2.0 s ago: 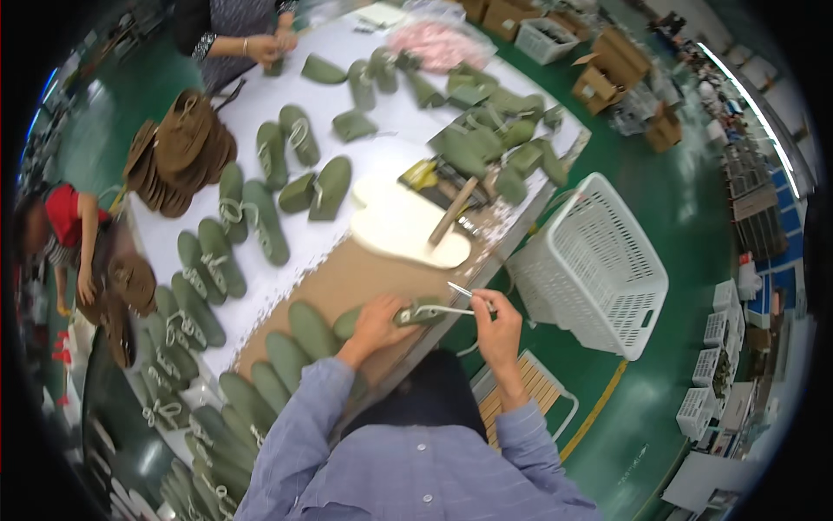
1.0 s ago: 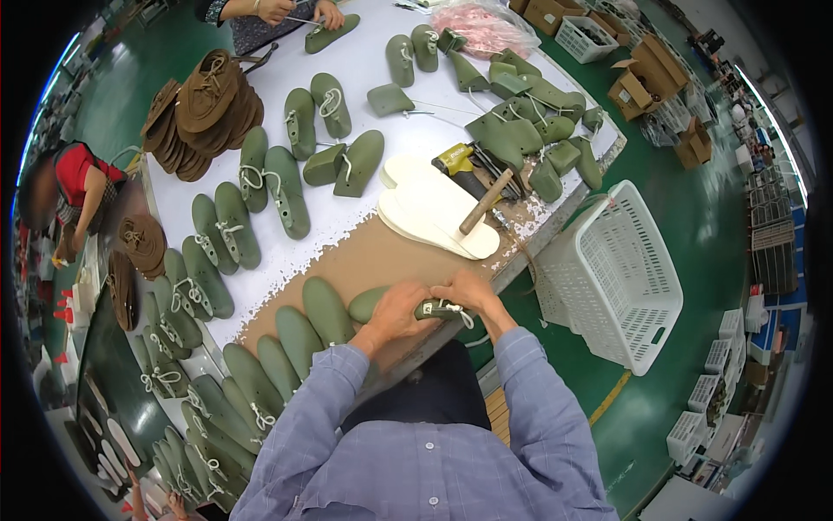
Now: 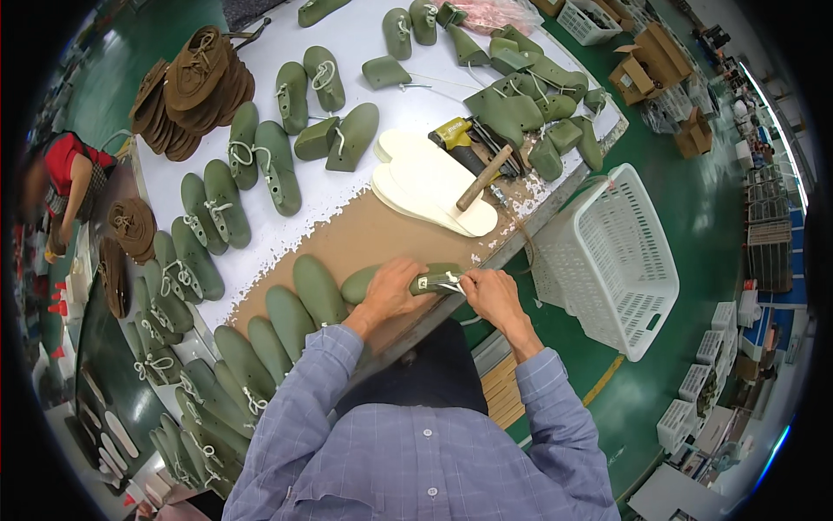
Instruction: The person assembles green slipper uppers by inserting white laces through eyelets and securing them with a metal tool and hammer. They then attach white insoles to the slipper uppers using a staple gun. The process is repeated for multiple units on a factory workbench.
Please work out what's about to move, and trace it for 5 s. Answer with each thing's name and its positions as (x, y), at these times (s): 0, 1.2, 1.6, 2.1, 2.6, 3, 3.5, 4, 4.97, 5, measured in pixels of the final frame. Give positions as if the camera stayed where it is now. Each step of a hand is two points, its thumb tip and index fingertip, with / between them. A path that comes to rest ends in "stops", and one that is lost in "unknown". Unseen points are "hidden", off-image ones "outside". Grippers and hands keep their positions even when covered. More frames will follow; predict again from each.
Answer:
green shoe last with white cord: (401, 281) (403, 277) (405, 275) (401, 279) (400, 279) (402, 279) (375, 279) (340, 263) stops
green shoe last with white cord: (495, 115) (495, 115) (495, 115) (495, 115) (495, 115) (495, 115) (495, 115) (495, 115) (491, 92) (495, 83)
hammer with wooden handle: (484, 177) (511, 165) (538, 274) (501, 287) (559, 277) (545, 290) (547, 197) (527, 172) (537, 179) (537, 179)
left hand: (431, 294)/(425, 270) (427, 290)/(419, 266) (429, 284)/(420, 262) (428, 286)/(418, 265) (429, 289)/(419, 267) (426, 291)/(419, 268) (378, 308)/(397, 292) (400, 229)/(407, 211) (449, 64)/(433, 75) (467, 60)/(450, 72)
right hand: (463, 279)/(465, 283) (499, 183)/(515, 165) (511, 319)/(527, 287) (496, 322)/(512, 292) (528, 318)/(553, 291) (508, 328)/(531, 304) (544, 235)/(550, 209) (532, 206)/(529, 186) (537, 238)/(533, 231) (534, 228)/(531, 221)

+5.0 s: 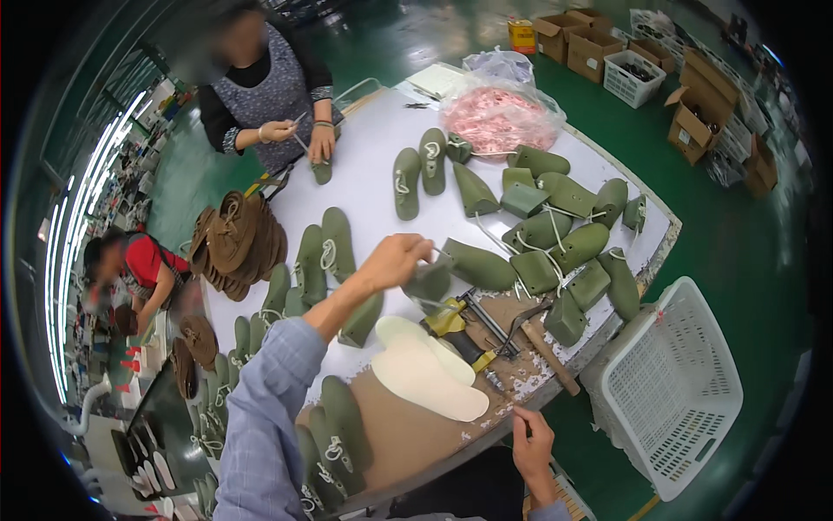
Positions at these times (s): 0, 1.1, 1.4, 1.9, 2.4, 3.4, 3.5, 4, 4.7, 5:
green shoe last with white cord: (471, 266) (394, 444) (404, 447) (390, 453) (394, 464) hidden hidden hidden hidden hidden
hammer with wooden handle: (544, 350) (544, 350) (544, 350) (544, 350) (544, 350) (488, 461) (478, 474) (448, 489) (445, 486) (452, 489)
thin metal pin: hidden (454, 506) (432, 505) (400, 501) (356, 513) (436, 471) (438, 470) stops
left hand: (434, 246)/(425, 258) (427, 458)/(432, 444) (429, 465)/(434, 444) (393, 510)/(395, 500) outside (435, 485)/(450, 490) (436, 484)/(449, 489) (445, 479)/(457, 482) (441, 478)/(452, 483) (439, 475)/(455, 482)
right hand: (517, 418)/(517, 409) (449, 511)/(441, 507) (458, 518)/(453, 508) (396, 505)/(397, 498) (436, 480)/(439, 475) (509, 484)/(512, 461) (499, 493)/(499, 473) (470, 501)/(457, 490) (468, 498)/(458, 488) (474, 502)/(467, 491)

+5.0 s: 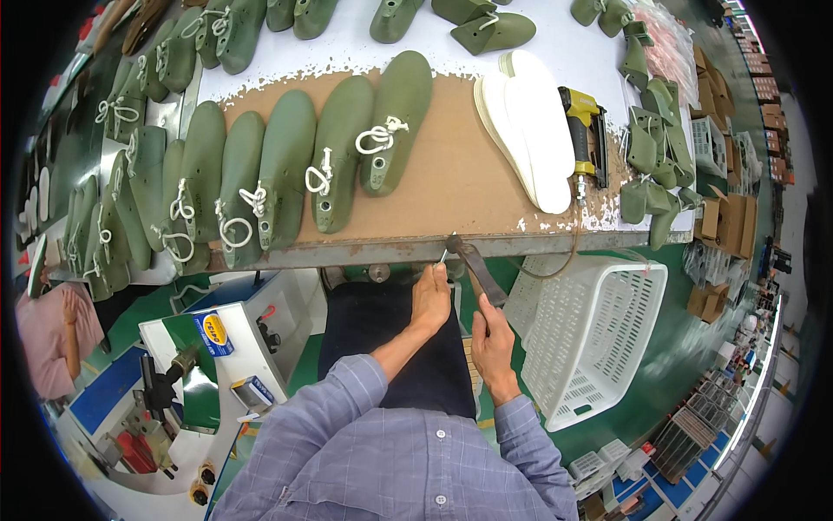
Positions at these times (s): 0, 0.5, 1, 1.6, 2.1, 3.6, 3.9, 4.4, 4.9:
green shoe last with white cord: hidden hidden hidden hidden hidden (590, 167) (557, 146) (509, 155) (461, 153)
hammer with wooden handle: (478, 287) (499, 282) (507, 300) (470, 284) (492, 286) (605, 220) stops
thin metal pin: (442, 257) (444, 249) (445, 246) (440, 255) (439, 250) (670, 280) (648, 202) (545, 208) (485, 213)
left hand: (440, 261)/(439, 281) (438, 264)/(436, 277) (436, 262)/(435, 282) (430, 263)/(434, 288) (429, 264)/(435, 288) (607, 282)/(599, 267) (501, 214)/(483, 131) (493, 221)/(528, 205) (453, 209)/(483, 196)
right hand: (478, 317)/(482, 299) (487, 318)/(490, 313) (481, 323)/(479, 314) (474, 309)/(476, 304) (482, 317)/(484, 318) (693, 285)/(652, 213) (648, 180)/(602, 131) (727, 328)/(720, 274) (496, 212)/(499, 211)

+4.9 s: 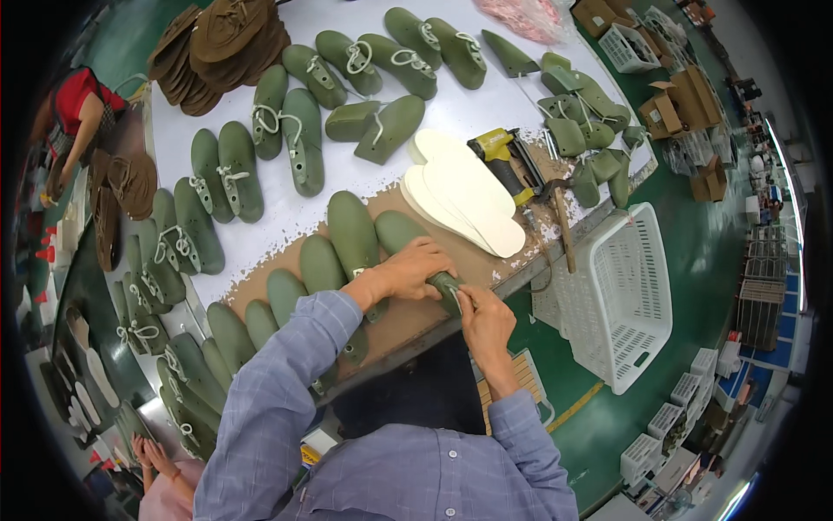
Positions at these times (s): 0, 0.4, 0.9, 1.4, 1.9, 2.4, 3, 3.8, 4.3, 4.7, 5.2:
green shoe last with white cord: (419, 257) (418, 254) (419, 253) (416, 252) (416, 246) (412, 246) (418, 252) (416, 248) (407, 244) (388, 234) (388, 234)
hammer with wooden handle: (564, 224) (564, 224) (564, 224) (564, 224) (564, 224) (564, 224) (562, 206) (485, 312) (513, 282) (548, 208) (550, 157)
left hand: (437, 297)/(453, 275) (438, 296)/(456, 274) (438, 294)/(456, 273) (440, 294)/(456, 272) (445, 294)/(457, 270) (444, 292)/(457, 267) (437, 284)/(452, 259) (436, 280)/(452, 255) (406, 277)/(426, 257) (456, 262)/(461, 221) (508, 221)/(495, 188)
right hand: (465, 292)/(468, 288) (463, 292)/(468, 296) (466, 279)/(468, 284) (456, 286)/(467, 286) (460, 286)/(464, 281) (455, 265)/(469, 244) (568, 235)/(575, 214) (479, 342)/(497, 324) (511, 310)/(522, 292) (556, 237)/(559, 221) (565, 152)/(572, 151)

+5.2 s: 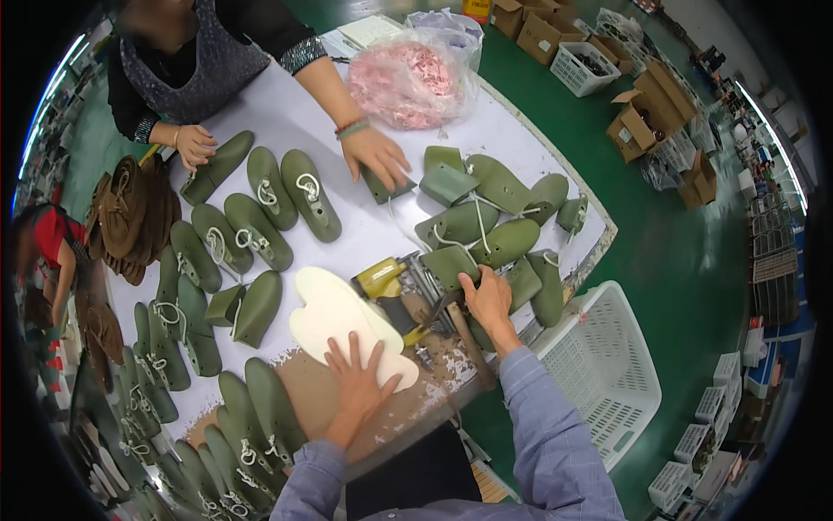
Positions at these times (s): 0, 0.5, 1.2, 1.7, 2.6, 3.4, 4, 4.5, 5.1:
green shoe last with white cord: (457, 227) (461, 193) (464, 224) (345, 441) (370, 438) (335, 466) (343, 457) (353, 432) (356, 425)
left hand: (397, 379)/(378, 347) (390, 380)/(377, 347) (351, 452)/(347, 437) (363, 448)/(337, 417) (355, 430)/(349, 425) (406, 457)/(392, 429) (380, 445)/(366, 431) (389, 433)/(380, 414) (388, 435)/(378, 415)
right hand: (468, 277)/(482, 269) (471, 245)/(484, 234) (472, 211)/(459, 230) (321, 443)/(341, 448) (380, 457)/(390, 458) (417, 502)/(406, 493) (408, 483)/(409, 475) (415, 455)/(419, 448) (416, 431)/(419, 428)

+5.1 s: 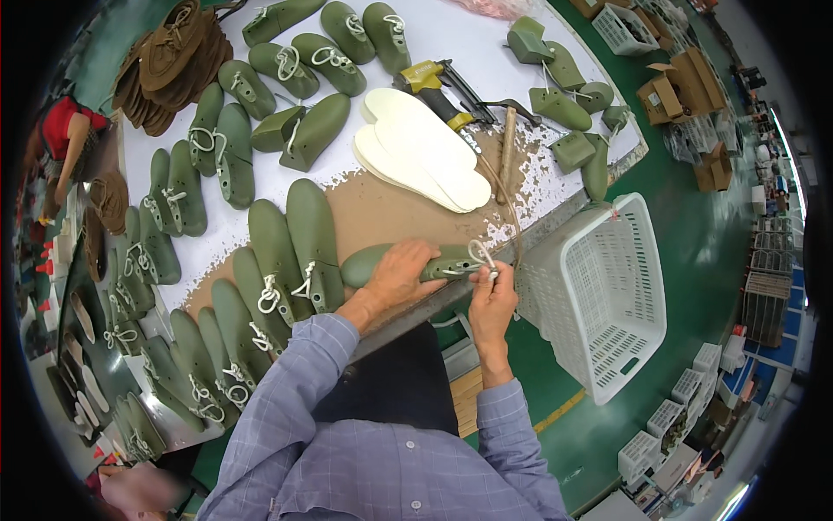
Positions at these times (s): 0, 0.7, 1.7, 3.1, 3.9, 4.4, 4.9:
green shoe last with white cord: (573, 151) (573, 151) (573, 151) (573, 151) (568, 149) (526, 123) (605, 59)
hammer with wooden handle: (506, 150) (506, 150) (506, 150) (517, 283) (517, 190) stops
left hand: (440, 282)/(436, 253) (439, 283)/(436, 254) (437, 282)/(433, 254) (430, 285)/(434, 254) (333, 229)/(357, 214) (423, 277)/(435, 263) (447, 263)/(445, 227)
right hand: (481, 268)/(482, 267) (494, 284)/(495, 283) (516, 253)/(511, 265) (508, 315)/(522, 289) (560, 157)/(578, 154) (521, 130)/(532, 125) (619, 83)/(588, 65)

